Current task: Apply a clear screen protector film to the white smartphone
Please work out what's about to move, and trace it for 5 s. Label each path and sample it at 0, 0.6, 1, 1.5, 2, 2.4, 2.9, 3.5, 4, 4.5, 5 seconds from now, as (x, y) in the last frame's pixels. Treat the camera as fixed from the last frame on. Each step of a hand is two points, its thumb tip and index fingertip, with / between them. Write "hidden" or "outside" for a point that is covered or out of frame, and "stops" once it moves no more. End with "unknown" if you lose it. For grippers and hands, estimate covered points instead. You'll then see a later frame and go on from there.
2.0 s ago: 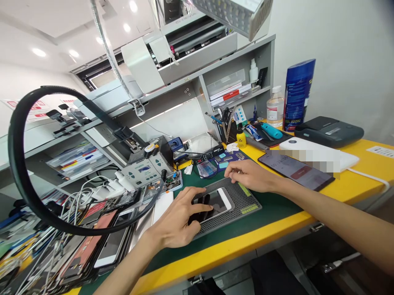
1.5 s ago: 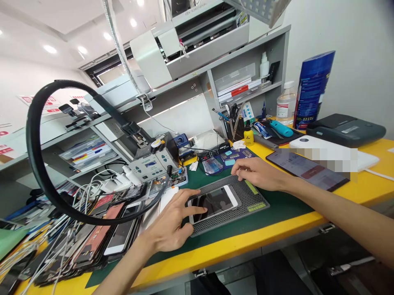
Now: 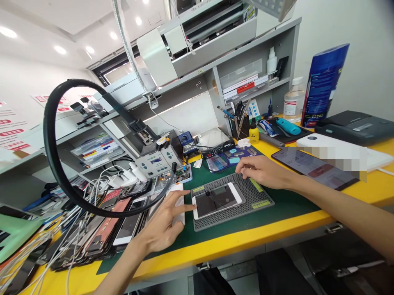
left hand: (176, 224)/(198, 208) (183, 214)/(201, 199) (192, 209)/(208, 194) (205, 205)/(220, 189) (217, 202)/(231, 187) (220, 201)/(234, 186) (222, 205)/(238, 189) (214, 204)/(229, 188) (194, 208)/(210, 192) (180, 214)/(198, 198) (179, 222)/(197, 204)

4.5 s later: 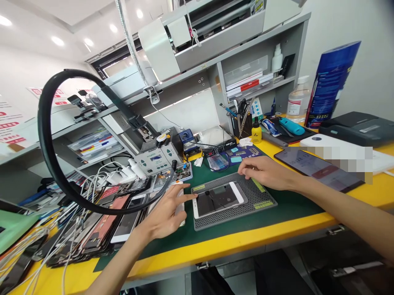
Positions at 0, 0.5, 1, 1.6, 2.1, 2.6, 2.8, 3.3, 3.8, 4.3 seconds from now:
left hand: (180, 213)/(198, 197) (179, 221)/(197, 203) (178, 229)/(199, 208) (175, 240)/(199, 218) (181, 239)/(205, 218) (190, 232)/(214, 214) (193, 229)/(217, 213) (203, 224)/(227, 210) (214, 219)/(238, 207) (222, 216)/(245, 205)

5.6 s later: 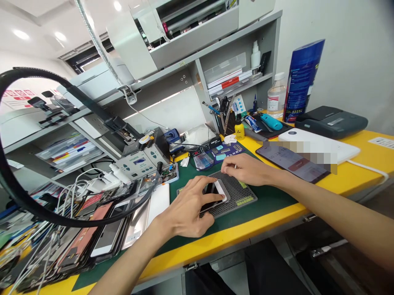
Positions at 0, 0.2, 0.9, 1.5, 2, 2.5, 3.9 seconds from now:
left hand: (205, 216)/(226, 199) (201, 220)/(224, 202) (175, 237)/(200, 215) (168, 246)/(192, 221) (178, 237)/(200, 214) (188, 228)/(210, 207) (223, 248)/(242, 209)

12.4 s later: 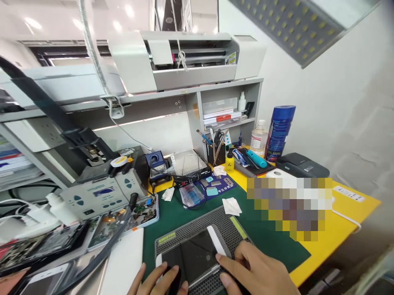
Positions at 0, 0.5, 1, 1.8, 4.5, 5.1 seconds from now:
right hand: (232, 269)/(220, 258) (229, 283)/(217, 261) outside/(206, 263) outside (161, 291)/(155, 262) outside

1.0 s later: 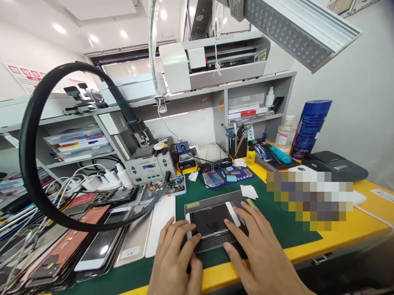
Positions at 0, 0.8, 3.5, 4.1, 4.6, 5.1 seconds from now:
left hand: (188, 251)/(202, 239) (177, 239)/(188, 226) (179, 243)/(189, 227) (171, 236)/(178, 221) (176, 236)/(183, 225) (176, 193)/(183, 190)
right hand: (229, 244)/(224, 222) (197, 264)/(187, 234) (190, 235)/(185, 217) (180, 271)/(181, 232) (232, 259)/(219, 230) (243, 190)/(249, 191)

